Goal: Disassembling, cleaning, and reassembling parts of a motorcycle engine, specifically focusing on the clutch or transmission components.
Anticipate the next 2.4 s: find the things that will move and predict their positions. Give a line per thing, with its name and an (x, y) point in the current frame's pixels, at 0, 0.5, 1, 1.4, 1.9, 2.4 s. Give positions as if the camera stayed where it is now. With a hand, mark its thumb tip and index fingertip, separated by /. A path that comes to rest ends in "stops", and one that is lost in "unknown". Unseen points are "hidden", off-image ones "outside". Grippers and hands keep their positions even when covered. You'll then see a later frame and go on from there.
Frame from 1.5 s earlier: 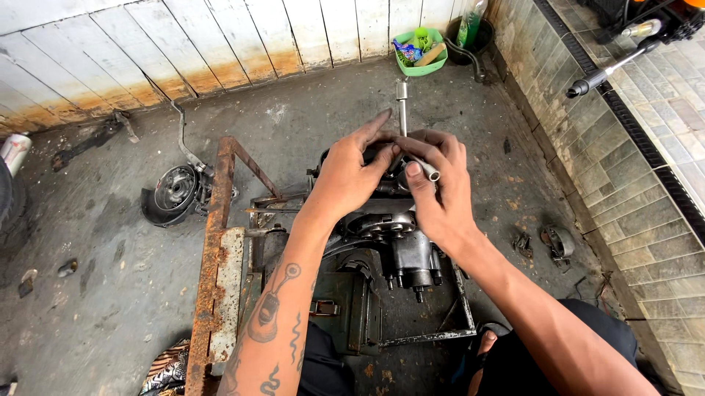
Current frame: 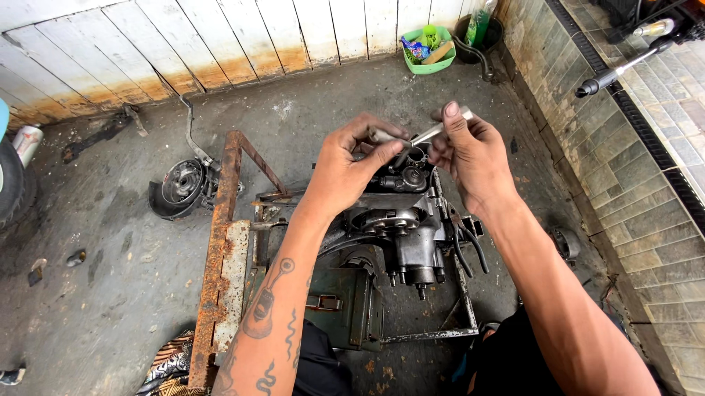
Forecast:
left hand: (404, 144)/(400, 134) (406, 162)/(421, 143) (382, 136)/(380, 94) (387, 157)/(398, 149) (376, 163)/(399, 151) (378, 156)/(382, 142)
right hand: (449, 103)/(434, 119) (416, 159)/(413, 135) (431, 148)/(412, 133) (433, 109)/(421, 125) (395, 183)/(420, 133) (419, 141)/(419, 131)

